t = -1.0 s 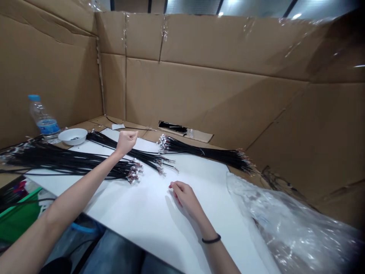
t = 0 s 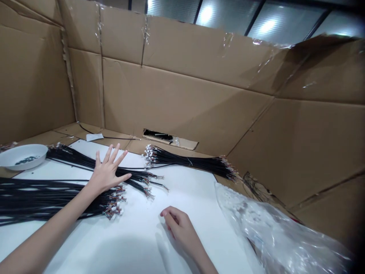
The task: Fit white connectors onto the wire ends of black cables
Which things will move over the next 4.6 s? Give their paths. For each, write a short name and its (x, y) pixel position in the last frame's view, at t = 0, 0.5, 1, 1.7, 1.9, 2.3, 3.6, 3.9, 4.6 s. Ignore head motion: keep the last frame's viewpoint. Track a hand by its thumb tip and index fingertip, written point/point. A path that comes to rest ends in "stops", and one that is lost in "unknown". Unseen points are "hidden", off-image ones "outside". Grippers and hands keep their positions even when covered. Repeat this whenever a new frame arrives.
left hand: (129, 172)/(127, 151) (127, 169)/(125, 152) (128, 169)/(123, 156) (126, 173)/(123, 160) (135, 178)/(130, 154) (125, 168)/(124, 166) (185, 244)/(189, 232) (179, 239)/(180, 237) (179, 249)/(180, 235)
right hand: (164, 212)/(161, 220) (165, 212)/(161, 221) (164, 211)/(160, 219) (173, 212)/(180, 194) (165, 213)/(180, 186) (174, 205)/(180, 209) (167, 212)/(151, 208) unknown

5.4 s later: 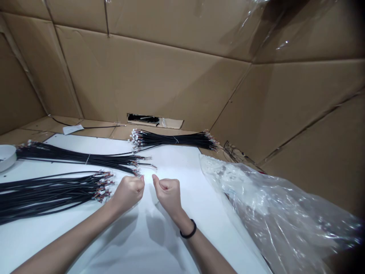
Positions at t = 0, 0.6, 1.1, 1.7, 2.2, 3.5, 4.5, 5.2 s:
left hand: (145, 178)/(137, 196) (147, 182)/(144, 190) (147, 179)/(142, 180) (146, 179)/(135, 194) (143, 177)/(135, 194) (132, 175)/(147, 164) (142, 175)/(136, 192) (146, 179)/(135, 195)
right hand: (155, 177)/(168, 193) (156, 180)/(157, 181) (158, 174)/(166, 177) (163, 179)/(168, 197) (160, 178)/(162, 194) (168, 177)/(162, 157) (159, 175)/(170, 196) (160, 181)/(166, 201)

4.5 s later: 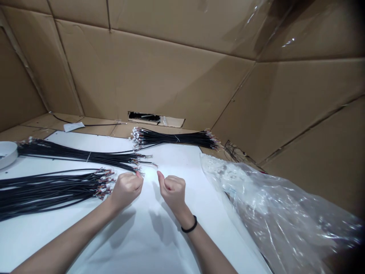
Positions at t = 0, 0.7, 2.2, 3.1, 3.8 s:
left hand: (143, 174)/(137, 190) (148, 177)/(136, 193) (147, 177)/(147, 180) (148, 184)/(149, 161) (153, 193)/(148, 158)
right hand: (160, 173)/(171, 194) (161, 179)/(168, 199) (156, 176)/(154, 170) (155, 178)/(162, 160) (155, 181)/(162, 163)

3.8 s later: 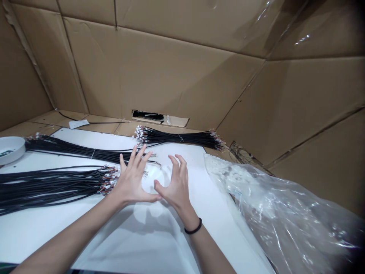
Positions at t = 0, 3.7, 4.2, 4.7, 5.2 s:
black cable with bare wire ends: hidden hidden (149, 150) (155, 148) (157, 160)
left hand: (157, 191)/(152, 157) (150, 168)/(150, 148) (142, 165)/(145, 149) stops

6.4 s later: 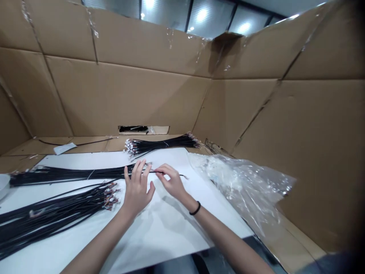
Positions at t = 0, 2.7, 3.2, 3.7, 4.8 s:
black cable with bare wire ends: (119, 180) (125, 189) (124, 190) (123, 190) (123, 195)
left hand: (150, 180)/(151, 166) (154, 190)/(158, 179) (154, 190)/(159, 179) (155, 191)/(161, 181) (166, 183)/(168, 182)

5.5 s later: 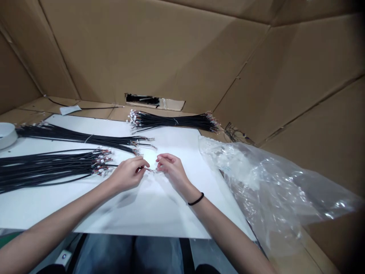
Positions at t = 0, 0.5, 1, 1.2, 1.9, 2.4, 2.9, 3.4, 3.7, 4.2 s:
small white connector: (157, 161) (156, 164) (157, 169) (156, 169) (158, 168) (160, 167) (156, 167) stops
right hand: (157, 157)/(158, 158) (159, 164)/(156, 166) (146, 174)/(152, 173) (146, 173)/(152, 173) (150, 171)/(154, 169) (151, 168)/(154, 169) (154, 166)/(154, 170) (153, 168)/(153, 171) (153, 166)/(153, 171) (153, 164)/(155, 175)

